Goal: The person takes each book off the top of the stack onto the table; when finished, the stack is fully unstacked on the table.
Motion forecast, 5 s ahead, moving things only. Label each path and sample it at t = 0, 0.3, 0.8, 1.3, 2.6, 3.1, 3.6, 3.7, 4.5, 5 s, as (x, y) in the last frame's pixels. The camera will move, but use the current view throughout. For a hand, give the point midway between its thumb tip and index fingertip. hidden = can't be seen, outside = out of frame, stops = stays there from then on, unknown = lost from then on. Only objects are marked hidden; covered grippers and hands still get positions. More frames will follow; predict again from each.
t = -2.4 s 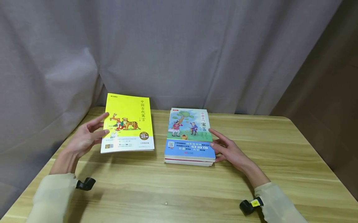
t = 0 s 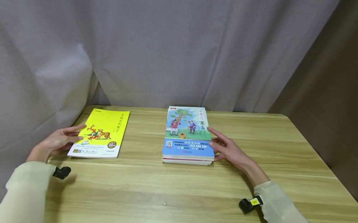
green and blue book with tree cover: (188, 131) (188, 131) (188, 131) (188, 131) (188, 131) (188, 131) (187, 131) (188, 131) (183, 132) (180, 132)
left hand: (93, 131) (89, 130) (85, 129) (84, 130) (158, 122) (172, 125) (180, 127) (180, 128) (175, 129) (171, 129)

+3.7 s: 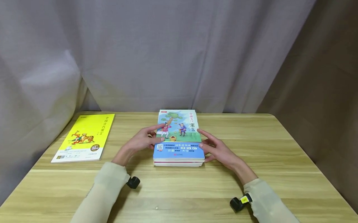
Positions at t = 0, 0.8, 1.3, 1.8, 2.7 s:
green and blue book with tree cover: (178, 134) (174, 134) (171, 135) (170, 135) hidden
left hand: (171, 131) (166, 132) (162, 133) (161, 134) unknown

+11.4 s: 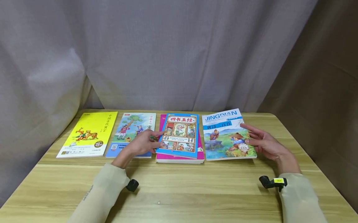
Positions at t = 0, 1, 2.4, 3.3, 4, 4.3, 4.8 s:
small blue book with picture panels: (180, 134) (180, 134) (183, 134) (187, 136) (189, 139) (190, 139) (196, 134)
right hand: (247, 132) (244, 135) (201, 138) (205, 140) (208, 137) (209, 137) (215, 132)

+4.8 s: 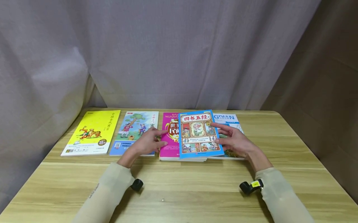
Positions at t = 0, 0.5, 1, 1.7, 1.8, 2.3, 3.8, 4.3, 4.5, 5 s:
small blue book with picture panels: (199, 133) (211, 127) (224, 125) (243, 122) (249, 123) (264, 128) hidden hidden (267, 133) (267, 133)
right hand: (218, 131) (231, 125) (244, 124) (264, 122) (270, 123) (285, 129) unknown

